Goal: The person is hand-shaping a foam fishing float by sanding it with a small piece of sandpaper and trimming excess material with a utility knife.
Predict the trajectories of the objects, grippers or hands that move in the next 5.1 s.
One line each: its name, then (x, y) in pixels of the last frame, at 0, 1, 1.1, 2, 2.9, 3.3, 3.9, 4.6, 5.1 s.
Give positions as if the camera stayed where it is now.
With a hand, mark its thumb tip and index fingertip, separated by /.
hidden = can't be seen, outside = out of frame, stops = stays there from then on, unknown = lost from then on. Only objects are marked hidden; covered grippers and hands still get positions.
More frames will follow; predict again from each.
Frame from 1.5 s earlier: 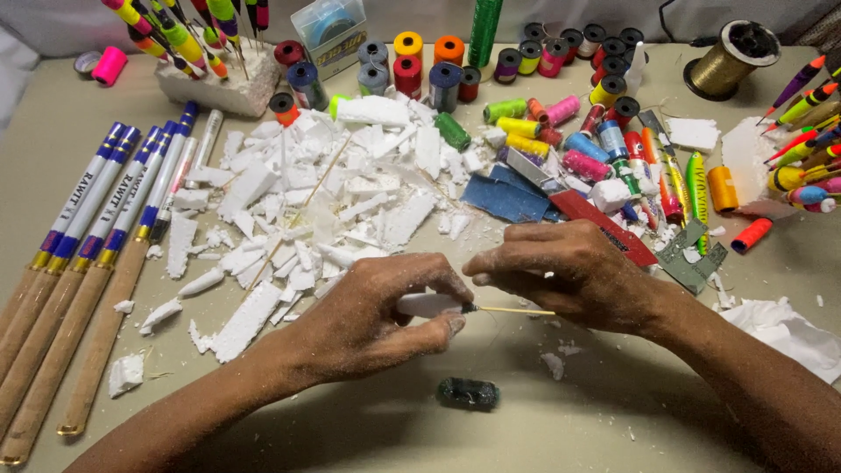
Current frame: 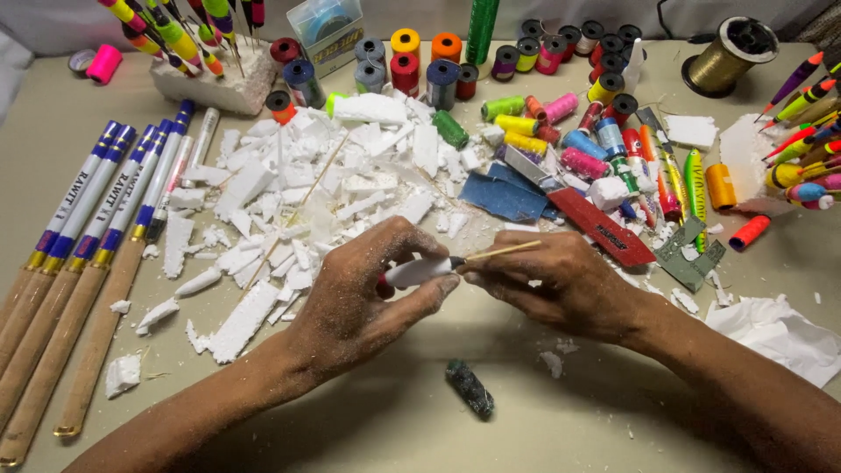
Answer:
white foam fishing float with wooden stem: (426, 269) (422, 255) (419, 253) (430, 282) (420, 260) (435, 300) (425, 275) (433, 278) (424, 256)
dark green thread spool: (469, 389) (449, 376) stops
left hand: (449, 279)/(437, 259) (444, 263)/(434, 247) (441, 262)/(434, 246) (459, 295)/(448, 283) (447, 268)/(434, 249) (456, 315)/(458, 300) (450, 287)/(445, 274) (452, 291)/(449, 276) (443, 265)/(428, 246)
right hand: (476, 286)/(455, 266) (493, 286)/(473, 267) (501, 284)/(475, 265) (499, 268)/(474, 258) (487, 291)/(461, 273) (492, 280)/(465, 270) (482, 278)/(462, 272) (486, 275)/(462, 264) (474, 296)/(457, 285)

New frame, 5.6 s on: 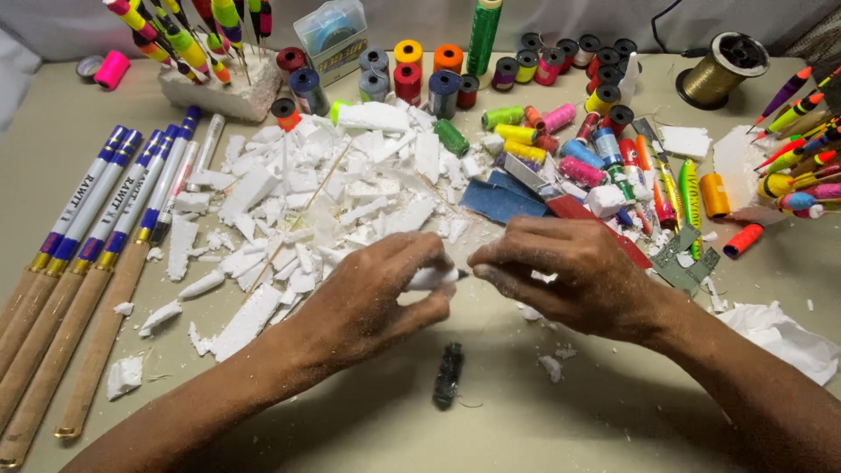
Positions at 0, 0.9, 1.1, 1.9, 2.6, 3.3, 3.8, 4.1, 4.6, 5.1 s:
white foam fishing float with wooden stem: (434, 277) (422, 257) (424, 260) (439, 278) (439, 303) (424, 256) (409, 243) (425, 268) (438, 272) (429, 276)
dark green thread spool: (448, 374) (448, 374) (448, 374) (448, 374) (445, 353) (482, 373) (558, 449) (606, 467) stops
left hand: (447, 294)/(436, 277) (438, 259)/(431, 244) (436, 252)/(442, 257) (445, 293)/(439, 274) (452, 318)/(457, 304) (438, 269)/(435, 249) (423, 251)/(424, 238) (443, 270)/(450, 266) (445, 286)/(440, 268) (445, 284)/(450, 274)
right hand: (482, 276)/(474, 265) (472, 286)/(467, 276) (475, 293)/(458, 280) (474, 278)/(469, 266) (485, 270)/(467, 261) (482, 289)/(461, 276) (481, 284)/(459, 274) (469, 287)/(465, 291) (468, 274)/(465, 266) (478, 285)/(457, 271)

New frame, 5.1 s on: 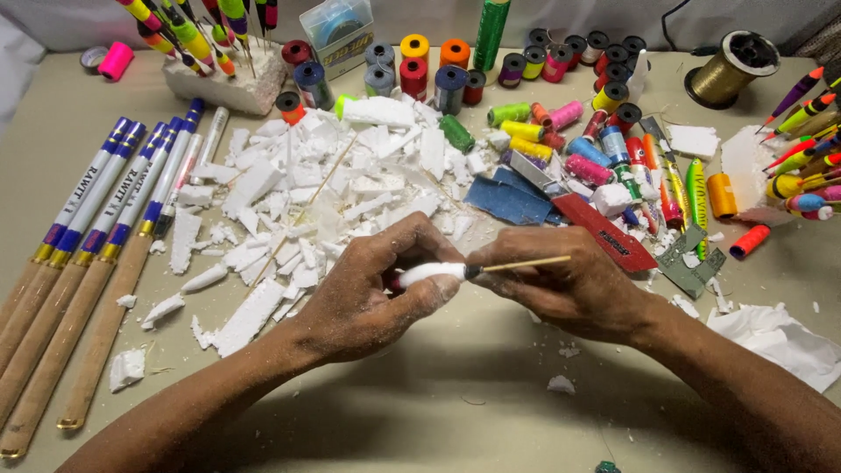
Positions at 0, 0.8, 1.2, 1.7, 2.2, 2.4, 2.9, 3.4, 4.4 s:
white foam fishing float with wooden stem: (435, 273) (429, 259) (439, 293) (427, 262) (440, 274) (427, 252) (439, 287) (428, 265) (433, 270)
left hand: (451, 281)/(456, 272) (440, 272)/(439, 249) (444, 311)/(451, 296) (443, 273)/(445, 252) (441, 295)/(439, 276) (435, 264)/(432, 245) (448, 308)/(448, 289) (442, 277)/(442, 253) (456, 277)/(457, 269)
right hand: (484, 283)/(463, 269) (476, 303)/(463, 291) (487, 266)/(478, 262) (471, 298)/(458, 287) (482, 276)/(476, 268) (471, 300)/(460, 289) (484, 272)/(473, 261) (478, 296)/(462, 285) (488, 276)/(470, 265)

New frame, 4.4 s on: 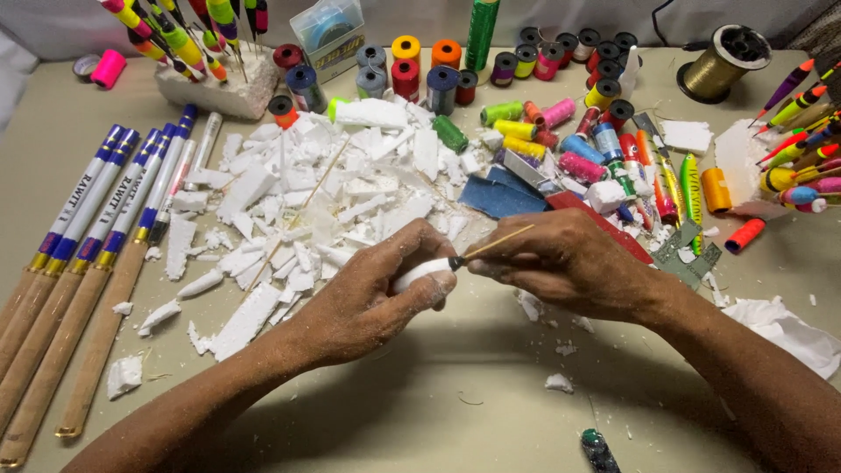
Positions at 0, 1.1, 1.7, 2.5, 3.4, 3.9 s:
white foam fishing float with wooden stem: (426, 271) (424, 264) (428, 274) (433, 289) (441, 287) (429, 281)
dark green thread spool: (599, 451) (599, 451) (571, 444) (564, 438) (564, 436) (572, 438)
left hand: (448, 277)/(450, 269) (446, 274)/(441, 257) (445, 288)/(432, 270) (450, 307)/(442, 283) (447, 293)/(451, 286) (447, 290)/(443, 276)
right hand: (481, 276)/(463, 265) (473, 286)/(465, 276) (475, 285)/(465, 270) (475, 277)/(467, 266) (489, 259)/(466, 249) (488, 256)/(477, 246)

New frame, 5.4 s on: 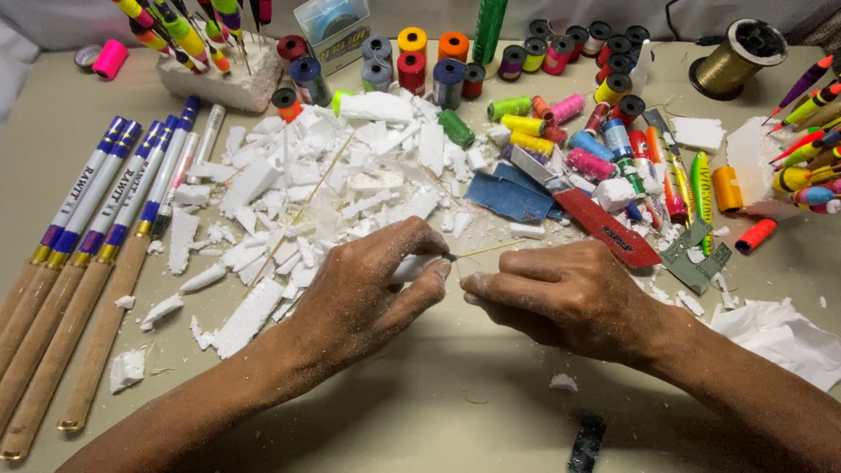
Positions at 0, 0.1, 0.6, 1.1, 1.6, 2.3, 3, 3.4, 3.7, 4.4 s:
white foam fishing float with wooden stem: (420, 267) (419, 268) (433, 295) (416, 264) (432, 276) (420, 248) (421, 251) (437, 240) (484, 252) (456, 269)
small white glue bottle: (643, 64) (643, 64) (643, 64) (643, 64) (643, 64) (643, 64) (648, 61) (653, 74) (539, 213) (475, 254)
left hand: (435, 272)/(438, 256) (436, 273)/(440, 261) (456, 306)/(456, 295) (441, 267)/(439, 257) (447, 287)/(449, 266) (443, 247)/(448, 241) (446, 245)/(447, 252) (457, 236)/(462, 231) (509, 252)/(521, 250) (473, 270)/(478, 262)
right hand: (482, 299)/(473, 289) (490, 297)/(468, 284) (491, 260)/(470, 251) (480, 298)/(460, 286) (485, 273)/(469, 258) (479, 265)/(481, 264) (638, 62)/(664, 35) (657, 50)/(672, 62) (553, 194)/(546, 183) (543, 246)/(542, 209)

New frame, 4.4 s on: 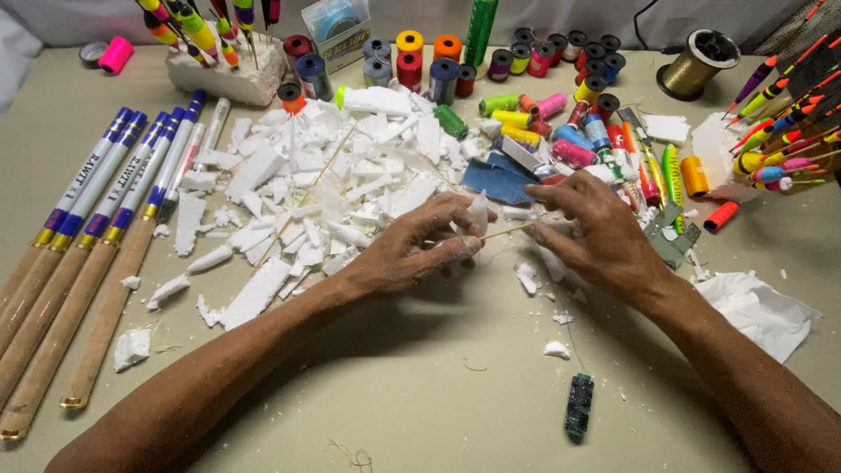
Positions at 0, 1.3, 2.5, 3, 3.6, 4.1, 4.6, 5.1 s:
white foam fishing float with wooden stem: (455, 244) (417, 238) (420, 251) stops
small white glue bottle: (477, 215) (528, 186) (494, 240) stops
left hand: (471, 242)/(474, 239) (437, 243)/(449, 219) (439, 257)/(445, 232) stops
right hand: (532, 227)/(530, 194) (526, 200)/(527, 176) (489, 251)/(487, 226) (488, 249)/(483, 230) (485, 255)/(480, 237) (483, 258)/(480, 240) (487, 255)/(482, 239) (482, 257)/(475, 236)

